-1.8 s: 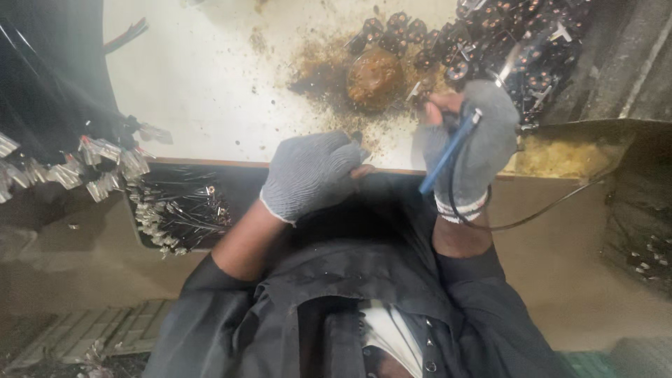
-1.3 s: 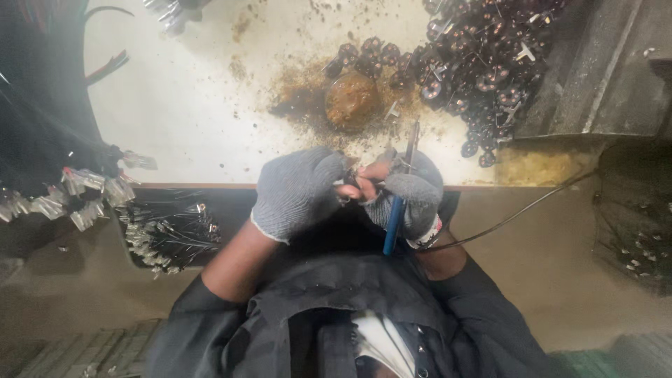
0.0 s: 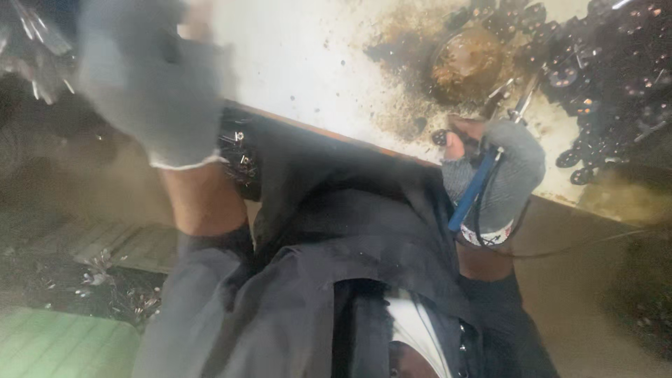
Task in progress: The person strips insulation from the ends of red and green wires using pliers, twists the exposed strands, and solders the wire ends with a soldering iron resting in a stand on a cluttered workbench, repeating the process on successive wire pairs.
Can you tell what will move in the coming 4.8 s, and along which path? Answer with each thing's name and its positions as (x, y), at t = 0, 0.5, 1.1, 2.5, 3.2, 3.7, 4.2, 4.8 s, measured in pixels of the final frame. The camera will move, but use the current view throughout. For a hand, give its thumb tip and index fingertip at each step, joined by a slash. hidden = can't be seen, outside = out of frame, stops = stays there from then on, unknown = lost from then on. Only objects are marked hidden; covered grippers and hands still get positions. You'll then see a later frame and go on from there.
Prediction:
blue-handled soldering iron: (494, 153) (481, 171) (465, 183) (501, 175) (505, 167) (472, 158) (464, 164) (459, 197)
red and green wire lead: hidden hidden (413, 172) (402, 165) (377, 104) (396, 60) (387, 145) (406, 148)
small black contact disc: (440, 138) (438, 134) (438, 135) (438, 135) (438, 135) (435, 134) (418, 128) (426, 131)
left hand: (201, 34)/(187, 24) (214, 51)/(206, 19) (385, 191)/(399, 164) (411, 163)/(407, 158) (409, 100)/(394, 102) (421, 65)/(410, 62) (406, 141)/(397, 138) (400, 148)/(395, 133)
right hand: (447, 138)/(462, 130) (431, 143)/(458, 136) (418, 166)/(422, 161) (453, 159)/(450, 158) (440, 151)/(459, 160) (423, 145)/(453, 139) (419, 146)/(442, 134) (428, 200)/(447, 171)

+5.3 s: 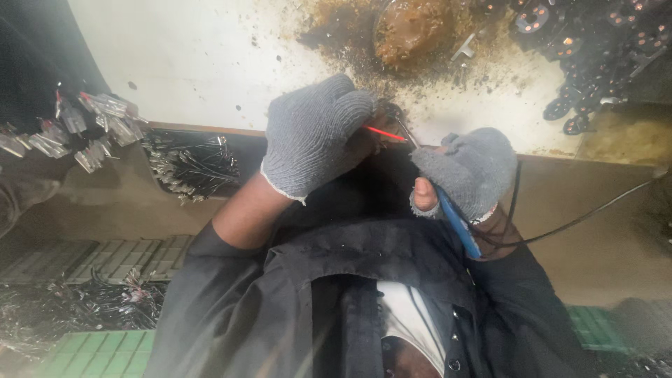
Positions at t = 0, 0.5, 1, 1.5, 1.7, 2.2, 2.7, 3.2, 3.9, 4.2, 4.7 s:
blue-handled soldering iron: (436, 184) (424, 189) (433, 184) (429, 181) (437, 175) (437, 184) (454, 167) (461, 131) (503, 143) (457, 141) (464, 146)
left hand: (373, 135)/(361, 120) (377, 136)/(373, 117) (374, 136)/(375, 114) (372, 132)/(374, 112) (373, 131)/(378, 110) (377, 134)/(376, 111) (371, 127)/(377, 111) (381, 131)/(380, 116) (375, 125)/(374, 112) (385, 128)/(380, 109) (376, 152)/(373, 122)
right hand: (420, 162)/(423, 165) (415, 180)/(416, 183) (417, 167)/(421, 167) (410, 176)/(415, 163) (410, 164)/(417, 147) (414, 168)/(422, 158) (425, 163)/(441, 145) (408, 131)/(415, 117) (423, 121)/(439, 108) (380, 145)/(401, 131) (396, 133)/(402, 138)

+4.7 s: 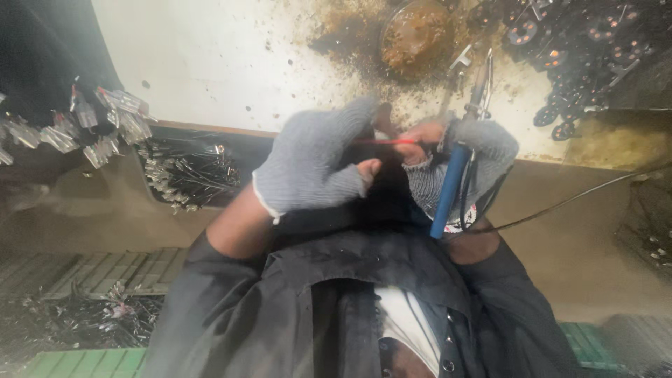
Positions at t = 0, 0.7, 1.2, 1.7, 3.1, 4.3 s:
blue-handled soldering iron: (462, 149) (464, 162) (510, 137) (498, 138) (440, 147) (438, 187)
red and green wire lead: (378, 142) (378, 151) (352, 45) (356, 40) (378, 128) (383, 122)
small black contact disc: (394, 113) (394, 109) outside hidden (386, 114) (390, 117)
left hand: (379, 153)/(378, 123) (385, 157)/(369, 151) (377, 50)/(355, 46) (371, 44)/(356, 44) (372, 141)/(368, 129) (387, 131)/(373, 123)
right hand: (397, 137)/(403, 142) (396, 153)/(408, 155) (442, 109)/(454, 109) (434, 113)/(440, 117) (396, 129)/(403, 116) (416, 180)/(407, 162)

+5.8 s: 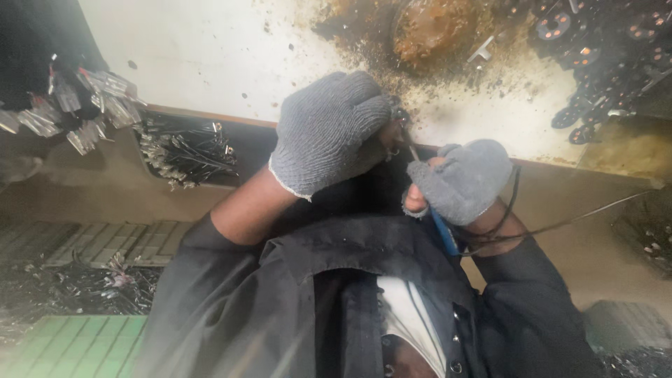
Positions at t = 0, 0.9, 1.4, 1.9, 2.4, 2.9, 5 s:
blue-handled soldering iron: (428, 189) (439, 189) (555, 90) (497, 137) (458, 144) (475, 123) (469, 126)
small black contact disc: hidden hidden hidden (437, 118) (432, 110) (427, 102) (440, 86)
right hand: (415, 183)/(412, 175) (414, 189)/(427, 169) (527, 64)/(550, 53) (446, 115)/(457, 108) (443, 134)/(433, 124) (429, 99)/(435, 104) (440, 106)/(446, 117)

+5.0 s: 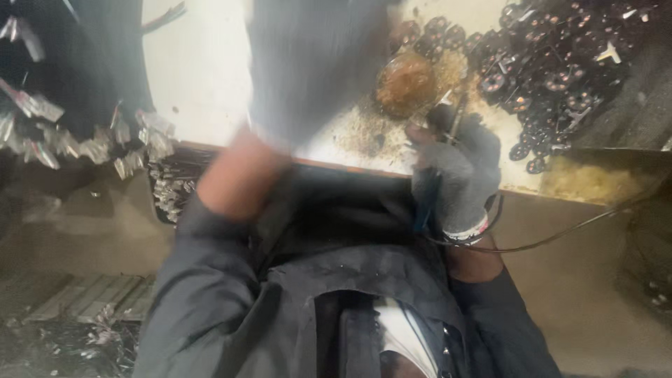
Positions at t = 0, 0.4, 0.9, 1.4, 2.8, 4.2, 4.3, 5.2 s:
blue-handled soldering iron: (441, 158) (437, 162) (444, 166) (439, 167) (465, 180) (465, 176) (464, 173) (442, 166)
red and green wire lead: hidden hidden hidden (184, 170) (387, 161) (374, 170) (374, 173) (357, 77)
small black contact disc: (416, 128) (412, 135) (403, 139) (402, 136) (399, 137) stops
right hand: (417, 143)/(422, 150) (418, 143)/(416, 146) (406, 144)/(412, 140) (403, 148)/(415, 142) (399, 173)/(410, 167) (399, 176)/(411, 168) (399, 176)/(409, 169) (404, 154)/(415, 144)

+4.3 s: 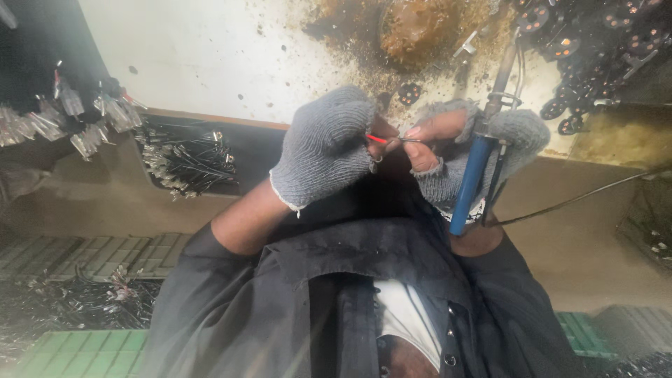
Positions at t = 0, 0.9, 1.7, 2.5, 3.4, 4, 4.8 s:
blue-handled soldering iron: (484, 138) (459, 129) (483, 155) (432, 177) (437, 182) (430, 183) (498, 140)
red and green wire lead: (378, 139) (357, 18) (378, 125) (386, 123) (390, 123) (393, 120) (382, 136)
small black contact disc: (408, 93) (406, 96) (394, 107) (394, 107) (394, 107) (394, 107) (391, 117)
left hand: (384, 142)/(380, 134) (374, 33)/(356, 19) (378, 128)/(377, 113) (375, 135)/(372, 113) (377, 129)/(377, 110) (381, 131)/(378, 112) (374, 147)/(377, 104)
right hand: (407, 141)/(420, 133) (413, 114)/(428, 103) (418, 166)/(430, 130) (408, 170)/(417, 154) (413, 165)/(426, 159) (426, 162)/(431, 160) (437, 130)/(435, 137)

